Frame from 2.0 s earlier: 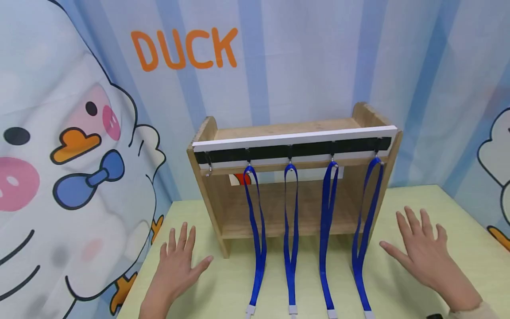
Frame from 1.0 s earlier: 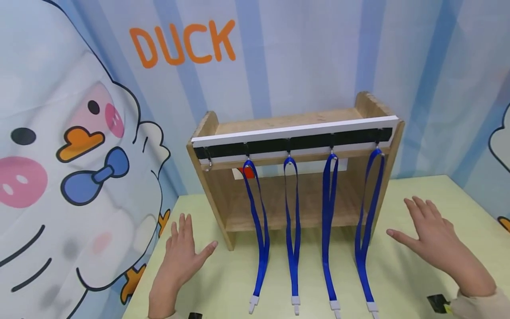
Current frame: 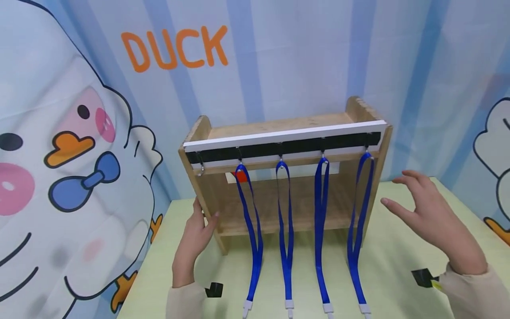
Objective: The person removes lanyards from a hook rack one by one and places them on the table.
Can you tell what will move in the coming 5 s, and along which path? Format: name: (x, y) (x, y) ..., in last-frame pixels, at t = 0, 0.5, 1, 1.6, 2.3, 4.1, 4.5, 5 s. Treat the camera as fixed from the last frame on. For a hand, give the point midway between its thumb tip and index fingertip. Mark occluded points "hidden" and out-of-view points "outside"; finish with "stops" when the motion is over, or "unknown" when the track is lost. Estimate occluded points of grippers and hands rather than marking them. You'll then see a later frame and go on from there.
blue lanyard: (356, 230) (356, 230) (356, 231) (358, 230) (379, 222) hidden (421, 247) (406, 259)
right hand: (377, 188) (367, 174) (363, 166) (369, 154) (395, 142) unknown

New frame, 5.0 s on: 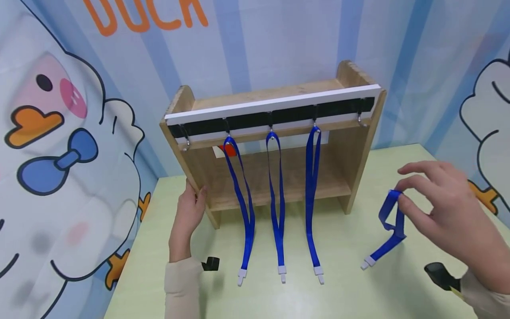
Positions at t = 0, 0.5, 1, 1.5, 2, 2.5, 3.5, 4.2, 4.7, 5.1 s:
blue lanyard: hidden (364, 239) (366, 249) (380, 240) (383, 242) (367, 257) stops
right hand: (385, 193) (356, 219) (358, 226) (392, 208) (397, 217) (395, 228) (373, 185) (332, 152) (312, 139) (312, 138)

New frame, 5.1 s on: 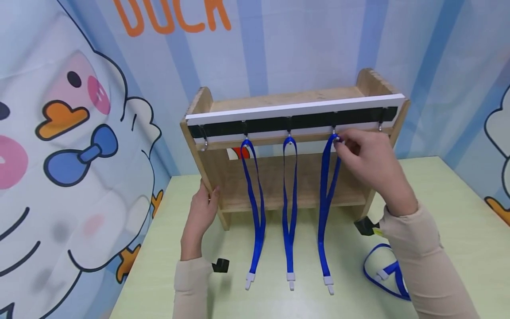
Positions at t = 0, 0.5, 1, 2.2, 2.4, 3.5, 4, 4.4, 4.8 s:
blue lanyard: (324, 209) (331, 206) (315, 208) (342, 208) (345, 213) (363, 250) (331, 254) (314, 257) (321, 258)
right hand: (329, 144) (335, 136) (308, 134) (353, 146) (353, 156) (365, 214) (322, 226) (315, 235) (326, 232)

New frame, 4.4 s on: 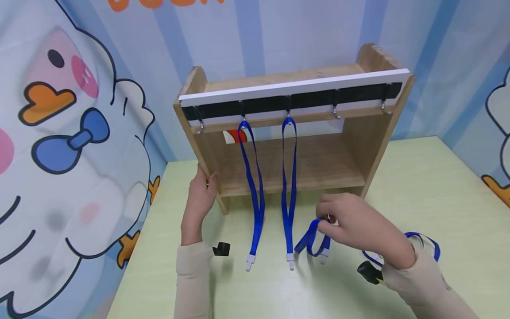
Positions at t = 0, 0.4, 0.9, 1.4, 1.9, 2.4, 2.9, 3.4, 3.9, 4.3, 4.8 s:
blue lanyard: (314, 239) (321, 240) (324, 243) (325, 250) (321, 257) stops
blue lanyard: (289, 191) (289, 191) (289, 191) (289, 191) (289, 191) (289, 191) (289, 191) (290, 195) (283, 197) (261, 200) (232, 205)
right hand: (314, 218) (325, 215) (321, 221) (328, 233) (320, 204) (295, 161) (287, 132) (287, 125) (281, 127) (243, 130) (220, 124)

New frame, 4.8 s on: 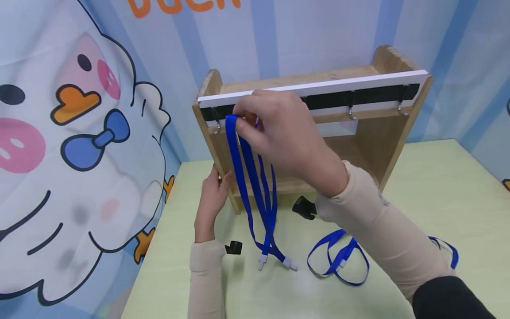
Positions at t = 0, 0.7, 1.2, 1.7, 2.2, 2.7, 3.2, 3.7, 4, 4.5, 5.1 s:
blue lanyard: (249, 202) (285, 193) (298, 209) (308, 220) (297, 230) (274, 234) (288, 245) (296, 254) stops
right hand: (238, 124) (285, 138) (299, 165) (311, 180) (276, 180) (251, 192) (287, 198) (294, 214) (292, 223) (291, 209) (274, 173)

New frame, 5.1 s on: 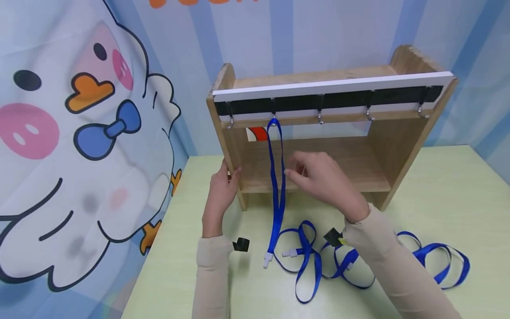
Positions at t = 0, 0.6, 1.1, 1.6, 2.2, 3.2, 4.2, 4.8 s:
blue lanyard: (279, 191) (279, 191) (277, 191) (278, 191) (257, 189) (207, 169) (210, 186) (263, 211)
right hand: (284, 171) (275, 147) (273, 129) (274, 124) (246, 117) (182, 101) (200, 123) (236, 160)

